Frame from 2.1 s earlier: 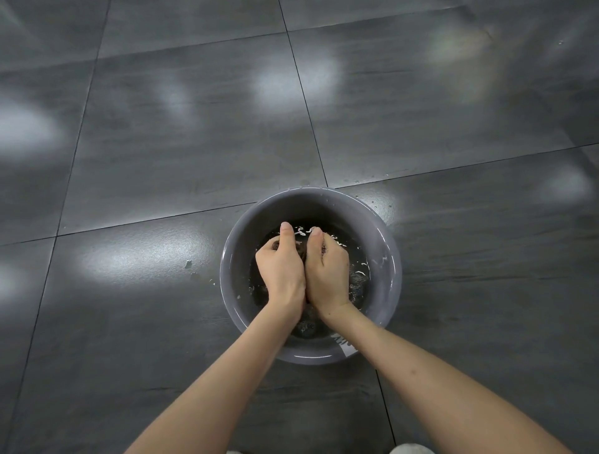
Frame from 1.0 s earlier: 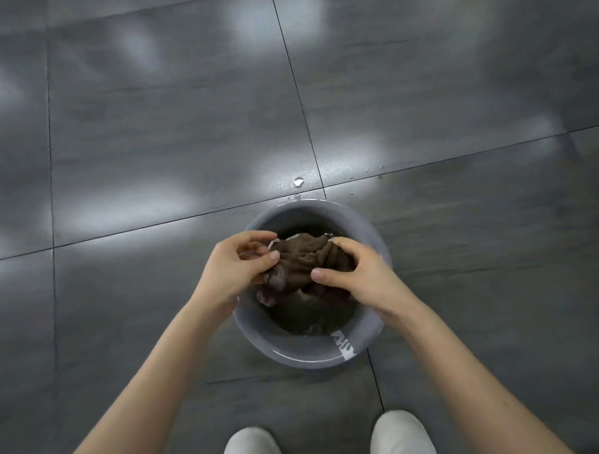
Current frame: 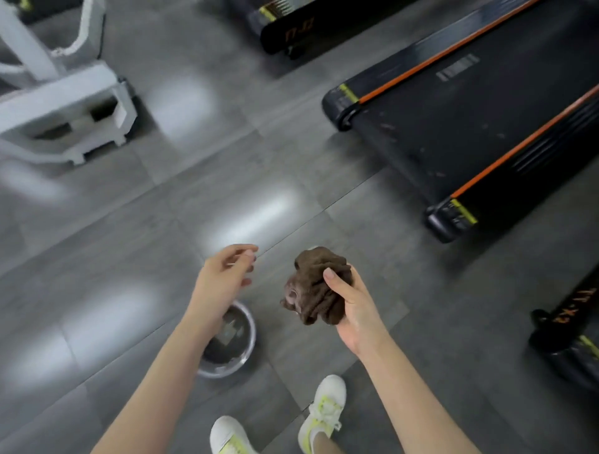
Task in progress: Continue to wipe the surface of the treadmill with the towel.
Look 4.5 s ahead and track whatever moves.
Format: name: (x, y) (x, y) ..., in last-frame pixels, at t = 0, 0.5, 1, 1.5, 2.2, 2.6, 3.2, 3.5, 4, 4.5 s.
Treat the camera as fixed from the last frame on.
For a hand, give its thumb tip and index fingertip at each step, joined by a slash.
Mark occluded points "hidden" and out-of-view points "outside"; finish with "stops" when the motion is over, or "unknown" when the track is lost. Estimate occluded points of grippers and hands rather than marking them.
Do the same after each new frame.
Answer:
brown towel: (316, 286) (567, 204) outside outside outside (591, 52) outside outside (594, 56) (594, 55)
left hand: (251, 252)/(260, 249) (432, 151)/(442, 155) outside outside (572, 33)/(565, 38) (552, 58)/(545, 61) (570, 67)/(565, 65) (563, 72)/(549, 69) stops
right hand: (321, 272)/(318, 263) (572, 186)/(571, 183) outside outside outside (593, 36)/(584, 47) outside (596, 45)/outside (586, 58)/(583, 54) (588, 57)/(583, 53)

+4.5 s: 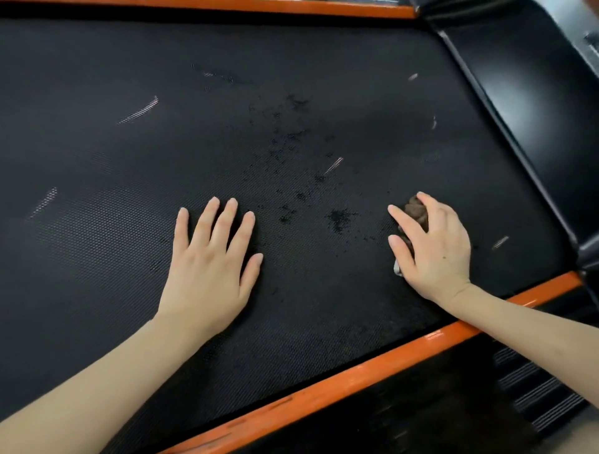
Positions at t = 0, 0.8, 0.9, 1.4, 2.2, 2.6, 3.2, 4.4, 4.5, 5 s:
brown towel: (414, 229) (477, 234) (486, 226) (468, 237) (525, 217) (522, 196) (494, 149) (454, 122) (456, 110) (466, 105)
left hand: (256, 250)/(241, 216) (411, 219)/(401, 185) (410, 217)/(397, 186) (405, 222)/(384, 194) (402, 197)/(380, 176) (391, 192)/(372, 173) (369, 158)/(353, 137) (363, 136)/(349, 118) stops
right hand: (393, 230)/(395, 207) (464, 230)/(456, 215) (477, 224)/(473, 209) (466, 235)/(467, 217) (526, 188)/(526, 175) (511, 198)/(509, 179) (486, 153)/(486, 134) (453, 122)/(453, 112) (458, 109)/(460, 102) (465, 104)/(468, 98)

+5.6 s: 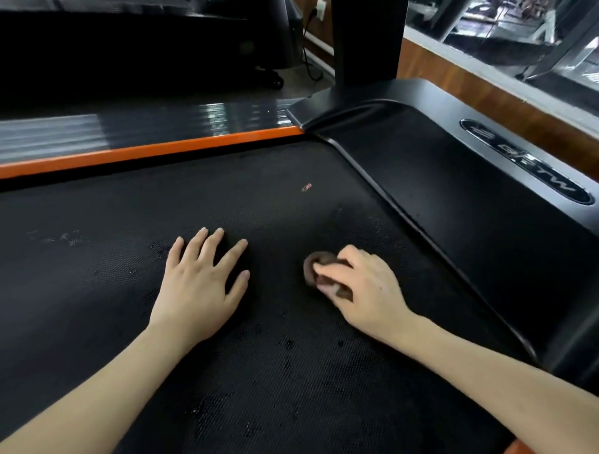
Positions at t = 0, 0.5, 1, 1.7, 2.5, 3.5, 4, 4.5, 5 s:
brown towel: (327, 273) (365, 195) (285, 221) (334, 173) (311, 156) (282, 145) (285, 232) (317, 275) (315, 399)
left hand: (245, 270)/(238, 247) (240, 245)/(231, 228) (241, 233)/(237, 214) (241, 231)/(237, 213) (237, 229)/(230, 203) (237, 236)/(226, 219) (236, 231)/(228, 202) (224, 223)/(209, 194) (148, 380)/(156, 333)
right hand: (322, 282)/(318, 268) (368, 191)/(370, 185) (280, 230)/(275, 218) (334, 166)/(334, 161) (308, 159)/(308, 149) (271, 148)/(282, 134) (272, 243)/(281, 223) (317, 279)/(311, 257) (311, 422)/(294, 383)

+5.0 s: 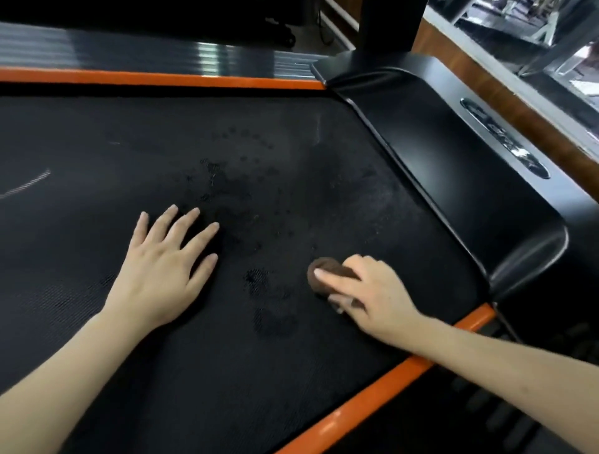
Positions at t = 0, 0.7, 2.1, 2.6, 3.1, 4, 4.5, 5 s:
brown towel: (333, 281) (397, 277) (306, 191) (292, 200) (300, 182) (227, 174) (218, 121) (234, 108)
left hand: (214, 254)/(210, 228) (211, 254)/(210, 225) (210, 259)/(199, 214) (207, 260)/(199, 212) (188, 191)/(187, 164) (175, 189)/(174, 174) (174, 188)/(175, 173) (176, 187)/(168, 166)
right hand: (330, 293)/(318, 271) (395, 276)/(394, 254) (300, 181)/(299, 171) (290, 188)/(291, 180) (301, 167)/(304, 164) (218, 177)/(217, 164) (216, 119)/(218, 112) (228, 105)/(237, 101)

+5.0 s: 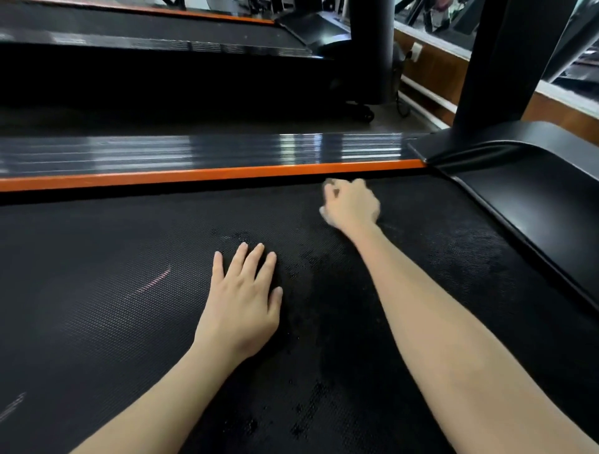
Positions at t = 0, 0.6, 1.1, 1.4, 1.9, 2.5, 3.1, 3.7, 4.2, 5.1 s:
brown towel: (332, 193) (289, 194) (312, 296) (308, 259) outside outside outside (262, 343) outside (278, 222)
left hand: (279, 286)/(269, 257) (274, 288)/(265, 265) (272, 281)/(268, 249) (250, 297)/(254, 270) outside/(110, 405) outside/(106, 408) outside/(106, 410) (119, 354)/(122, 315) (118, 358)/(123, 320) (104, 282)/(115, 255)
right hand: (328, 192)/(335, 185) (288, 190)/(292, 184) (311, 290)/(302, 274) (310, 252)/(304, 234) outside/(280, 451) outside outside (213, 370)/(269, 312) outside/(137, 449) (267, 215)/(274, 205)

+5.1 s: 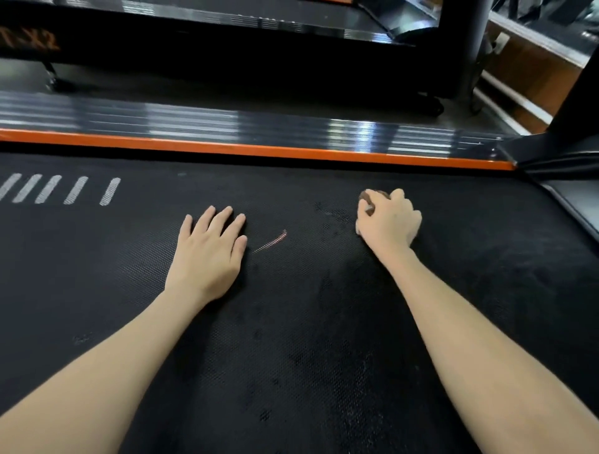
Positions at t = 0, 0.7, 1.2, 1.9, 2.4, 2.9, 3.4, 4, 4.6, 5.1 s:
brown towel: (373, 205) (306, 254) (304, 249) (360, 182) (299, 321) (270, 315) (270, 262) (308, 225) (339, 343) (350, 300)
left hand: (242, 235)/(239, 214) (245, 237)/(239, 217) (243, 236)/(238, 219) (243, 238)/(238, 221) (242, 236)/(240, 215) (234, 231)/(230, 204) (215, 222)/(210, 191) (226, 225)/(222, 194) (196, 363)/(201, 311) (126, 423)/(122, 358)
right hand: (365, 198)/(369, 190) (302, 258)/(293, 243) (302, 252)/(292, 239) (360, 170)/(359, 164) (297, 333)/(282, 308) (264, 324)/(253, 304) (267, 247)/(261, 237) (302, 214)/(301, 203) (328, 344)/(325, 319) (351, 290)/(346, 268)

